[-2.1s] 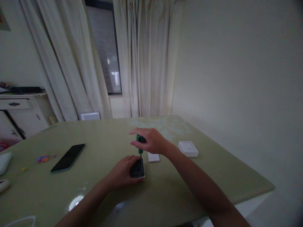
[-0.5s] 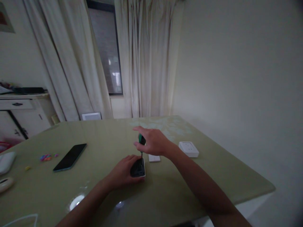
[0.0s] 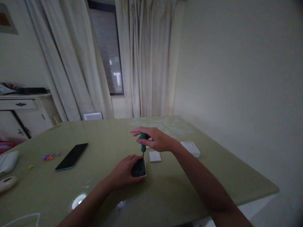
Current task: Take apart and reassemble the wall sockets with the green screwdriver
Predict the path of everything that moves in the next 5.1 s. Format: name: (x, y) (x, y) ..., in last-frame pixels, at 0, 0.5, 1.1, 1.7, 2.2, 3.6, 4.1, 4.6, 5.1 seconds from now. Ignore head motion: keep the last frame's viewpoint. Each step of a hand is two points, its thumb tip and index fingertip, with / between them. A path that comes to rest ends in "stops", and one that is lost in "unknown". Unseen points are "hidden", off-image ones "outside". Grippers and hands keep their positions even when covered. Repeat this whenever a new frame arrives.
green-handled screwdriver: (143, 148) (142, 149) (141, 150) (141, 147) (141, 148) (169, 154) (167, 156) stops
switch box with dark inner plate: (139, 168) (139, 168) (139, 168) (139, 168) (139, 167) (150, 182) stops
white rocker button: (152, 156) (152, 156) (152, 156) (152, 156) (152, 156) (152, 156) (146, 180) (144, 180) (143, 181)
left hand: (144, 178)/(145, 159) (144, 178)/(144, 159) (144, 178)/(144, 159) (144, 177)/(143, 158) (144, 176)/(143, 158) (153, 162)/(155, 152) (146, 185)/(147, 173) (145, 187)/(146, 175) (144, 188)/(147, 179)
right hand: (138, 141)/(131, 132) (139, 144)/(130, 134) (138, 144)/(131, 139) (141, 143)/(131, 131) (138, 145)/(131, 135) (165, 138)/(165, 138) stops

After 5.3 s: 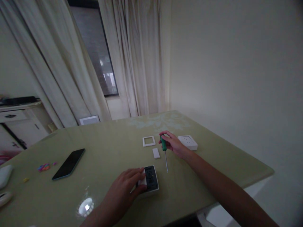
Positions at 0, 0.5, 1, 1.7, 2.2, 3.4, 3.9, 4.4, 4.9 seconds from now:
green-handled screwdriver: (165, 152) (164, 153) (164, 153) (169, 147) (170, 146) (170, 146) (170, 146) (171, 148) (169, 149)
white rocker button: (156, 153) (156, 153) (156, 153) (156, 152) (151, 165) (152, 179) (151, 179) stops
white square cover frame: (149, 141) (149, 141) (149, 141) (149, 141) (149, 141) (149, 141) (149, 141) (149, 144) (147, 175)
left hand: (143, 185)/(147, 177) (144, 195)/(149, 179) (143, 189)/(148, 179) (158, 158)/(159, 150) (153, 170)/(154, 158) (152, 185)/(158, 179) (154, 196)/(154, 183) (148, 149)/(147, 148) (148, 184)/(145, 182)
right hand: (160, 136)/(161, 136) (160, 137)/(160, 136) (159, 137)/(160, 136) (166, 130)/(166, 130) (167, 129)/(167, 129) (167, 129)/(168, 130) (167, 129)/(167, 130) (168, 129)/(168, 129) (165, 131)/(166, 132)

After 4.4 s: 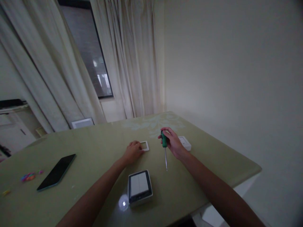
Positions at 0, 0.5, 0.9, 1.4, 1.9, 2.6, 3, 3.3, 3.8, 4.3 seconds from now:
green-handled screwdriver: (165, 149) (163, 151) (162, 152) (155, 155) (151, 156) (153, 158) (153, 159) (153, 159) stops
white square cover frame: (143, 146) (140, 179) (141, 183) stops
left hand: (142, 152)/(142, 150) (141, 189)/(138, 187) (142, 199)/(139, 190) (143, 202)/(145, 167) (144, 201)/(144, 174) stops
right hand: (162, 131)/(162, 131) (159, 133)/(160, 133) (158, 135)/(159, 135) (153, 139)/(155, 138) (151, 141)/(154, 141) (151, 141)/(153, 141) (151, 142)/(153, 142) (151, 142)/(153, 143) stops

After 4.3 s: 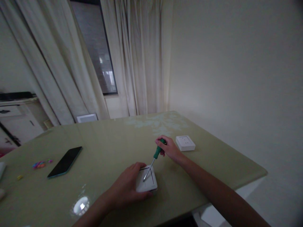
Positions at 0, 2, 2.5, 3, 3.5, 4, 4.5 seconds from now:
green-handled screwdriver: (155, 158) (195, 121) (195, 121) (197, 121) (200, 120) (195, 124) (191, 128)
switch box with dark inner plate: (146, 180) (172, 145) stops
white rocker button: (142, 179) (169, 143) stops
white rocker button: (150, 178) (174, 142) stops
white square cover frame: (146, 178) (172, 142) stops
right hand: (156, 140)/(157, 142) (200, 120)/(201, 125) (199, 121)/(201, 125) unknown

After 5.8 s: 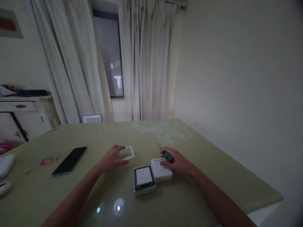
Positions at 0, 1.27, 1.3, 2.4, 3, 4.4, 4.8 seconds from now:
green-handled screwdriver: (165, 153) (158, 140) (156, 140) (164, 165) (157, 168) (166, 181) (165, 186)
switch box with dark inner plate: (144, 179) (144, 179) (144, 179) (141, 182) (142, 182) (141, 182) (145, 187)
white rocker button: (147, 175) (147, 175) (147, 175) (140, 182) (140, 182) (139, 184) (143, 189)
white square cover frame: (161, 167) (155, 146) (154, 147) (151, 150) stops
left hand: (128, 159)/(126, 148) (141, 173)/(143, 160) (139, 169)/(141, 158) (149, 195)/(149, 175) (149, 190)/(149, 174) (145, 185)/(149, 173) (150, 190)/(154, 177)
right hand: (161, 164)/(161, 156) (157, 155)/(156, 143) (156, 156)/(155, 143) (169, 166)/(162, 168) (163, 169)/(156, 173) (168, 185)/(164, 180) (166, 188)/(162, 182)

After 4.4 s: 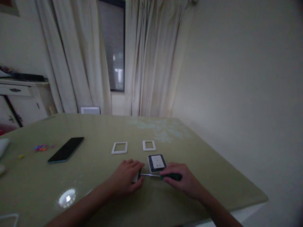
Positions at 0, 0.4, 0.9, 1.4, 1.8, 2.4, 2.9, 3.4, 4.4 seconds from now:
green-handled screwdriver: (162, 176) (160, 180) (162, 179) (161, 178) (151, 165) (153, 167) (156, 172) (160, 175) (160, 170)
switch box with dark inner plate: (137, 175) (141, 180) (134, 181) (134, 181) (138, 184) (138, 183) (138, 185) (138, 184) (133, 180)
white rocker button: (135, 173) (135, 173) (135, 173) (135, 173) hidden hidden hidden hidden (125, 144)
white rocker button: (135, 177) (139, 182) (123, 150) (109, 159) (106, 163) stops
left hand: (141, 178)/(145, 167) (146, 183)/(150, 171) (129, 156)/(127, 148) (118, 165)/(120, 156) (149, 174)/(147, 176) (148, 173)/(148, 174) (148, 176)/(150, 172) (144, 173)/(145, 174) (132, 147)/(133, 152)
right hand: (163, 179)/(160, 175) (161, 182)/(158, 176) (165, 182)/(162, 176) (164, 179)/(161, 175) (154, 170)/(148, 169) (153, 171)/(150, 169) (157, 174)/(155, 170) (161, 176)/(159, 172) (162, 171)/(160, 169)

